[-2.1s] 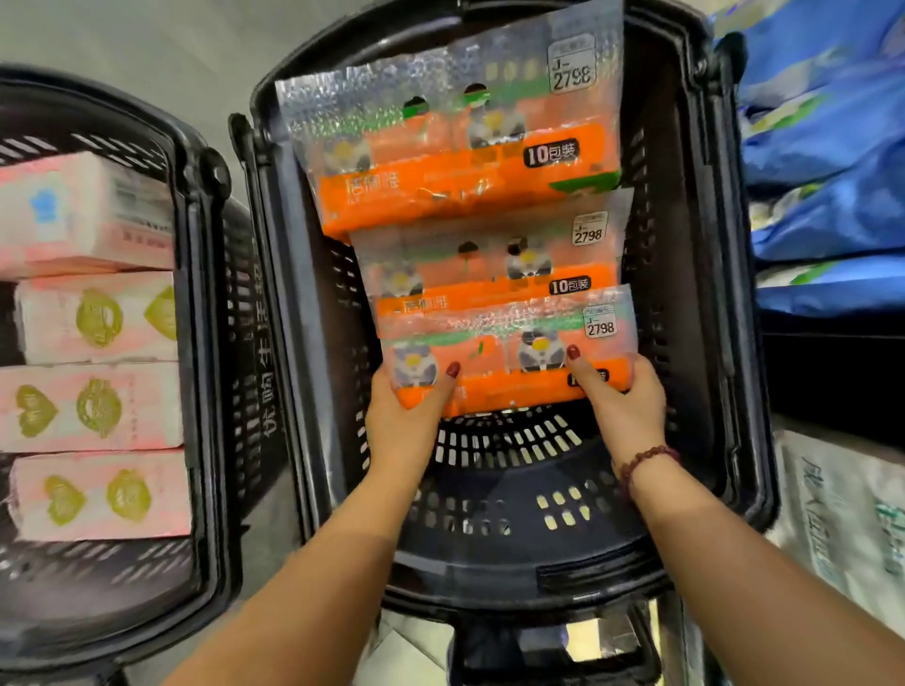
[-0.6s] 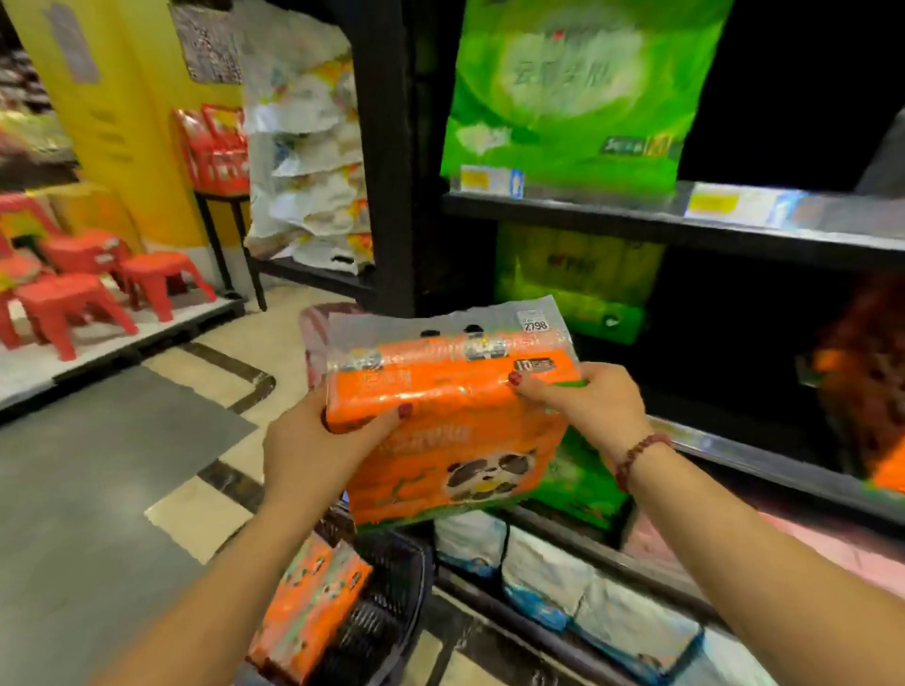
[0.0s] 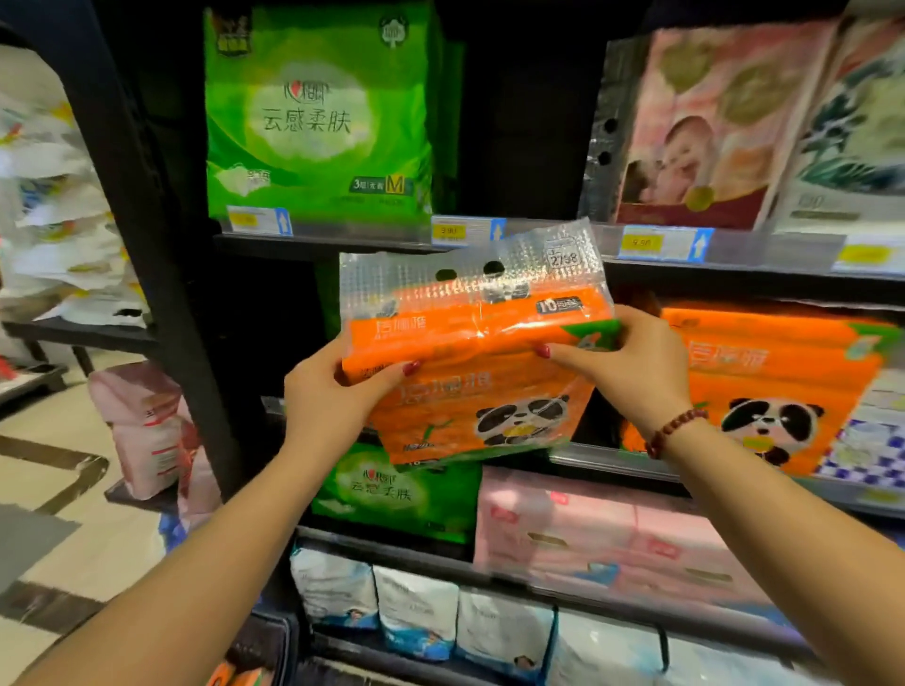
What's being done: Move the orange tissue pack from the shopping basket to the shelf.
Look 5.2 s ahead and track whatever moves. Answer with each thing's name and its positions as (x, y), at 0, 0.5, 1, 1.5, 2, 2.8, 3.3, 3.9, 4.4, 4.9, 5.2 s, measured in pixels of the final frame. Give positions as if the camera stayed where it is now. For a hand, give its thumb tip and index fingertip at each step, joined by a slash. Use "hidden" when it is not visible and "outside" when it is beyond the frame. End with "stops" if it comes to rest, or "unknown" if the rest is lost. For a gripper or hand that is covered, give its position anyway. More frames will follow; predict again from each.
orange panda tissue pack: (478, 361) (526, 349) (541, 345) (534, 356) (540, 357) (544, 319) (544, 307) (541, 320) stops
left hand: (409, 362)/(397, 347) (464, 355)/(451, 328) (476, 327)/(465, 300) (473, 328)/(464, 305) (489, 407)/(453, 322) (489, 357)/(492, 304) (491, 343)/(496, 296) (484, 344)/(497, 302) (422, 411)/(419, 369) (177, 597)/(168, 551) outside
right hand: (537, 340)/(566, 325) (582, 354)/(609, 333) (594, 344)/(619, 332) (585, 333)/(611, 325) (548, 417)/(609, 342) (553, 368)/(586, 303) (556, 350)/(580, 298) (544, 349)/(567, 300) (493, 416)/(504, 374) (306, 531)/(310, 482) (194, 598)/(198, 551)

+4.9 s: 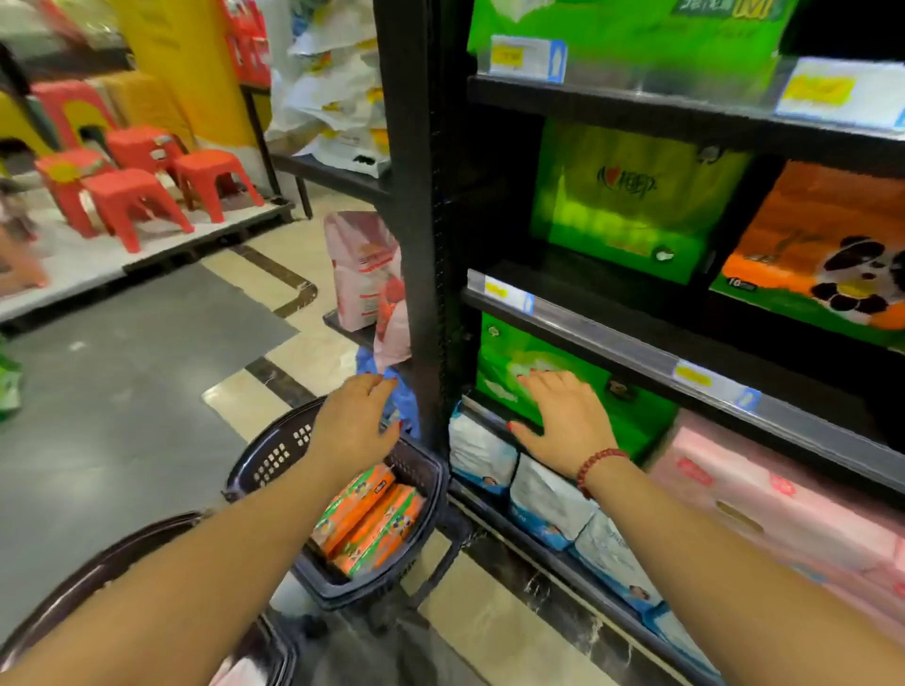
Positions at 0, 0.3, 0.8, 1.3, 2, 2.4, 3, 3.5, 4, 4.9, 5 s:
orange panda tissue pack: (353, 505) (353, 505) (353, 505) (353, 505) (347, 499) (349, 492) (338, 436) (444, 338) (695, 291) (900, 306) (890, 312)
left hand: (395, 433)/(390, 392) (291, 451)/(274, 419) (257, 464)/(232, 455) (345, 503)/(298, 511) (330, 510)/(310, 512) (306, 484)/(302, 499) (259, 422)/(259, 438) (361, 300)/(354, 299) (648, 234)/(606, 204) (833, 261)/(799, 221) (822, 271)/(795, 234)
right hand: (509, 421)/(518, 375) (400, 435)/(405, 397) (341, 431)/(340, 410) (371, 485)/(373, 453) (366, 480)/(374, 471) (351, 452)/(362, 449) (361, 389)/(376, 406) (493, 301)/(516, 315) (826, 261)/outside outside outside

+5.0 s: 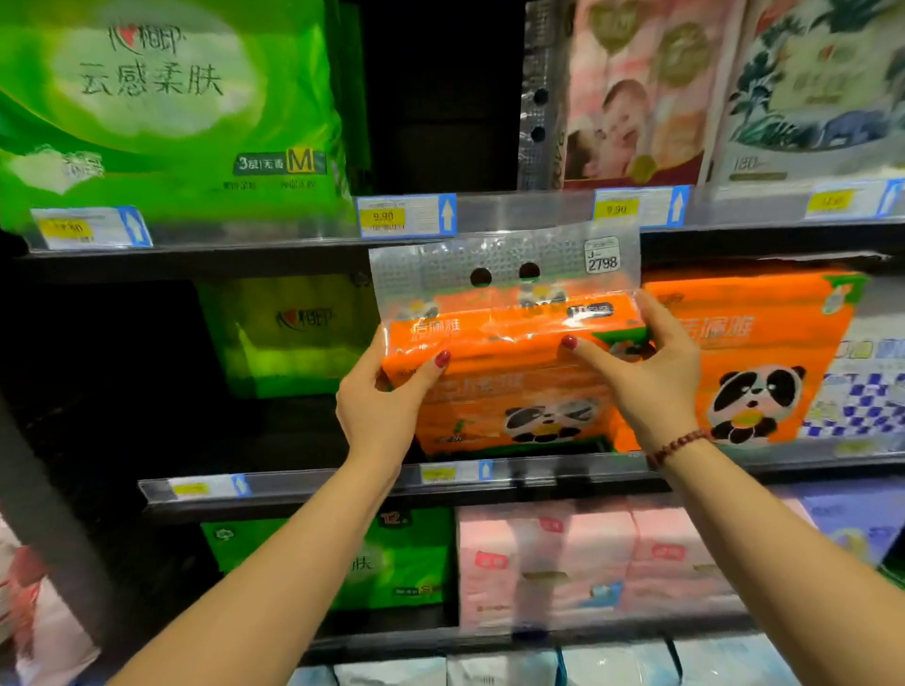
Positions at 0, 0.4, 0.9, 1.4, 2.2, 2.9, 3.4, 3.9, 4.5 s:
orange panda tissue pack: (509, 361) (518, 366) (508, 356) (503, 337) (505, 328) (498, 338) stops
left hand: (446, 350)/(419, 327) (470, 370)/(414, 300) (468, 419)/(447, 326) (462, 387)/(444, 318) (459, 381)/(447, 323) (387, 389)/(374, 358) outside outside outside
right hand: (569, 336)/(611, 293) (564, 334)/(638, 297) (514, 420)/(539, 334) (508, 393)/(527, 316) (509, 382)/(530, 317) (493, 394)/(493, 349) (296, 592)/(295, 541) outside outside

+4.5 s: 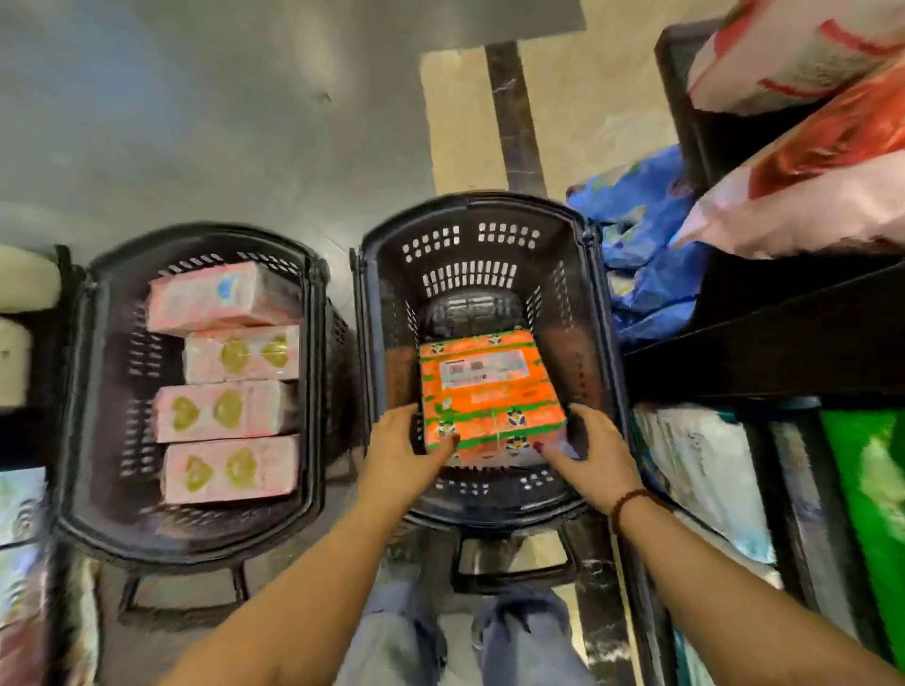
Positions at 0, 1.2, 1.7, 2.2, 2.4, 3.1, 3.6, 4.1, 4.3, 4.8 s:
orange panda tissue pack: (488, 393) (491, 394) (494, 410) hidden hidden hidden hidden hidden hidden hidden
left hand: (459, 435)/(426, 412) (451, 398)/(435, 397) (445, 400)/(415, 360) unknown
right hand: (542, 448)/(568, 406) (516, 403)/(553, 403) (556, 403)/(617, 393) unknown

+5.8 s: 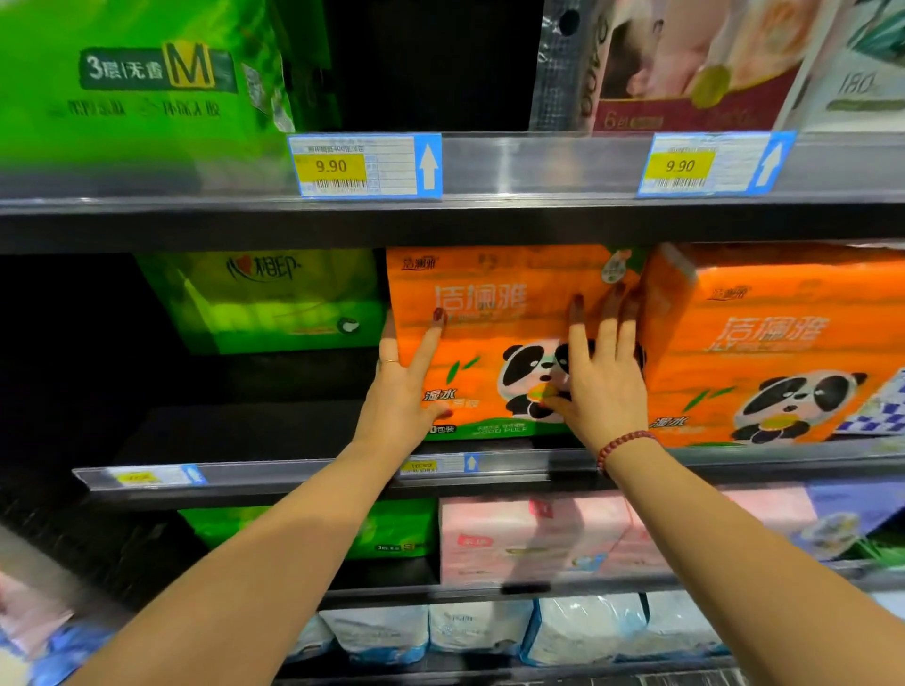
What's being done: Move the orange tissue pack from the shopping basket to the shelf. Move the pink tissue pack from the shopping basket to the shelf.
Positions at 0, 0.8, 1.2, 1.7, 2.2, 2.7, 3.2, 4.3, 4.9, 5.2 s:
left hand: (453, 402)/(433, 308) (455, 385)/(443, 301) (440, 390)/(444, 307) (428, 399)/(413, 326) (254, 638)/(228, 571) outside unknown
right hand: (552, 409)/(582, 330) (551, 394)/(568, 299) (551, 394)/(568, 297) (542, 402)/(561, 331) (406, 589)/(413, 499) outside unknown

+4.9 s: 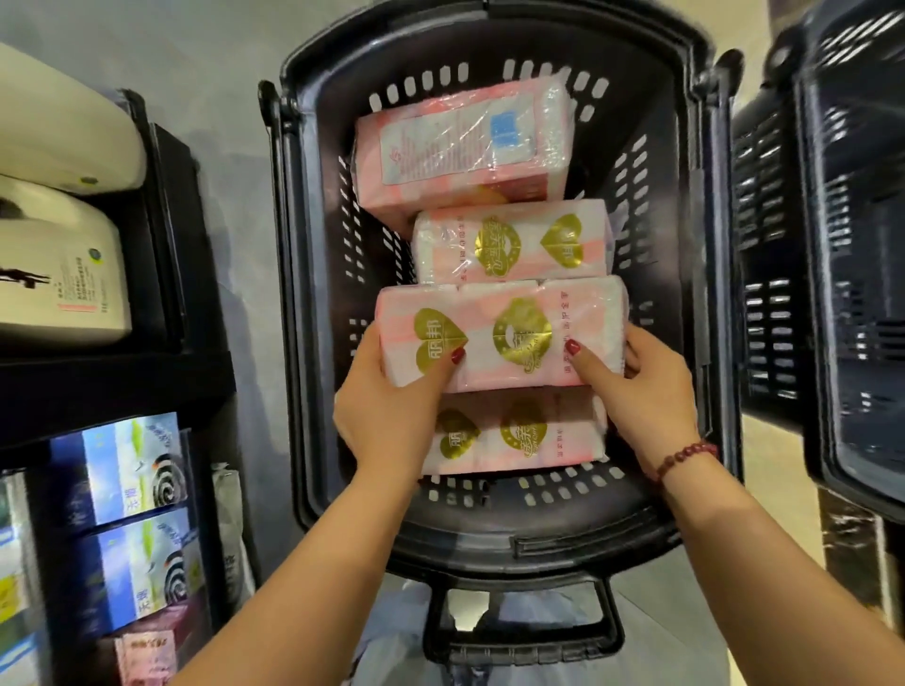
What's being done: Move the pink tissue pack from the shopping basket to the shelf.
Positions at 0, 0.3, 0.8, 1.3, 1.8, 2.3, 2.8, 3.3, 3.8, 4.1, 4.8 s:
pink tissue pack with gold hearts: (502, 334) (524, 330) hidden hidden hidden hidden hidden hidden hidden hidden hidden
left hand: (454, 344)/(407, 317) (451, 391)/(386, 318) unknown
right hand: (569, 350)/(582, 329) (702, 385)/(726, 335) unknown

